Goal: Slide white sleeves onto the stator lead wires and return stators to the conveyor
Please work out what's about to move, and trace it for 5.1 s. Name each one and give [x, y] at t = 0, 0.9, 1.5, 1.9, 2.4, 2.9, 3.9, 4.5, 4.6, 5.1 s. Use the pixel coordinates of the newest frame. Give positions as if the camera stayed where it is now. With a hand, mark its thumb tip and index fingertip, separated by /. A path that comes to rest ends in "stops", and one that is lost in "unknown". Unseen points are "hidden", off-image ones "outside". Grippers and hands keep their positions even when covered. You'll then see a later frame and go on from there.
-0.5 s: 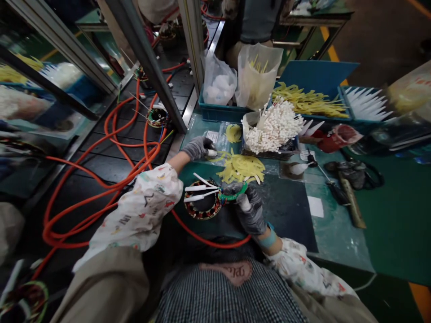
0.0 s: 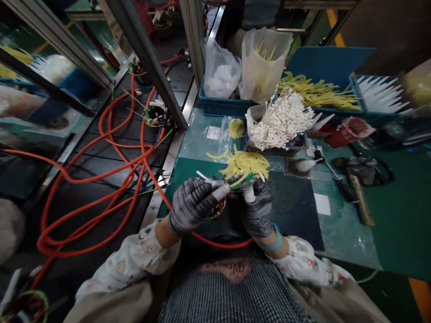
stator with orange cable and white sleeves: [210, 201] [207, 198] [202, 206] [201, 213] [200, 215] [203, 215] [213, 211] [215, 205] stops
green curved circuit board: [242, 185] [224, 196] hidden hidden hidden hidden hidden hidden hidden hidden
yellow curved insulation strip: [239, 180] [231, 198] hidden hidden hidden hidden hidden hidden hidden hidden
left hand: [217, 194]/[228, 190] [212, 199]/[202, 167] [207, 204]/[191, 190] [198, 210]/[183, 199] [196, 226]/[177, 197] [199, 234]/[182, 204] [219, 222]/[207, 192] [221, 219]/[211, 189] stops
right hand: [240, 176]/[233, 183] [227, 197]/[223, 193] [196, 229]/[193, 223] [198, 232]/[191, 229] [196, 233]/[188, 227] [211, 217]/[209, 197] [225, 218]/[220, 193] [224, 216]/[218, 193] [224, 219]/[218, 196] [221, 221]/[218, 190]

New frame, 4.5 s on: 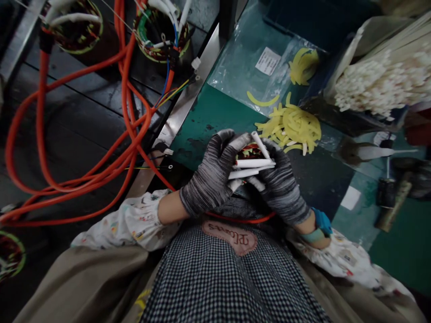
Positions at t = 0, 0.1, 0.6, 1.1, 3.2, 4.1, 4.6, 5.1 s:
stator with orange cable and white sleeves: [251, 161] [250, 163] [251, 162] [232, 149] stops
white cable tie: hidden hidden hidden hidden [244, 177] [240, 163] [247, 150] [249, 148]
left hand: [246, 179]/[252, 140] [245, 178]/[253, 139] [250, 181]/[253, 137] [232, 163]/[233, 118] [238, 169]/[234, 164] [239, 167]/[239, 163] [237, 168]/[241, 163] [232, 168]/[237, 162]
right hand: [243, 176]/[248, 149] [244, 179]/[247, 153] [241, 180]/[251, 145] [236, 164]/[233, 156] [248, 187]/[242, 179] [238, 155]/[237, 152] [239, 175]/[235, 172] [250, 130]/[249, 121]

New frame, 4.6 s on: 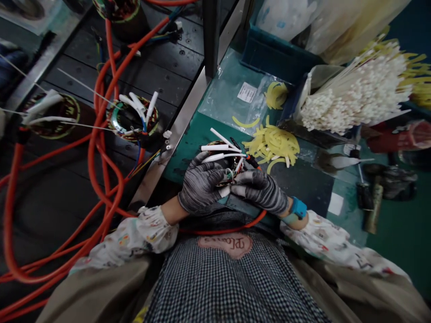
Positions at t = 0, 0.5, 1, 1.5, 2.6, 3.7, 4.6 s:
stator with orange cable and white sleeves: [225, 168] [225, 165] [216, 164] [216, 155] [218, 155] [220, 157] [217, 160]
green curved circuit board: hidden hidden [220, 173] [225, 160] [230, 158] [230, 161] hidden
white cable tie: [238, 167] [239, 166] [238, 163] [237, 142] [240, 143] stops
white cable tie: hidden hidden hidden hidden [241, 185] [239, 196] [225, 167]
left hand: [231, 184]/[233, 179] [226, 184]/[229, 179] [200, 176]/[210, 179] [221, 171]/[216, 171] [223, 179]/[217, 173] stops
right hand: [232, 191]/[229, 188] [238, 150]/[236, 143] [214, 147]/[206, 131] [312, 62]/[314, 64] [265, 206]/[270, 200] [267, 214]/[245, 216] [218, 157]/[213, 159]

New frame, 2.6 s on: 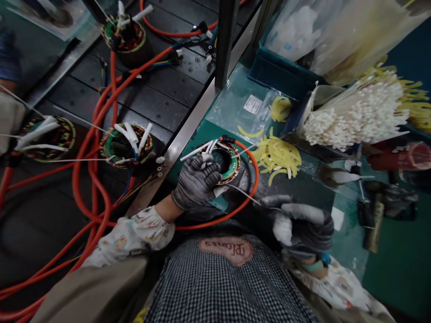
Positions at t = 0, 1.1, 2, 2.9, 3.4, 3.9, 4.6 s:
white cable tie: [243, 193] [240, 203] [228, 174] [226, 179] [225, 177] [219, 185] [214, 183]
small glue bottle with nozzle: [342, 177] [342, 177] [342, 177] [342, 177] [342, 177] [342, 177] [356, 175]
left hand: [224, 185]/[219, 179] [223, 186]/[219, 179] [222, 184]/[220, 180] [223, 183]/[220, 178] [225, 184]/[220, 178] [205, 183]/[195, 173] [226, 149]/[221, 140]
right hand: [267, 215]/[271, 210] [268, 223]/[245, 224] [222, 163]/[217, 165] [227, 170]/[224, 169] [224, 191]/[219, 190] [319, 164]/[315, 163] [340, 176]/[337, 173]

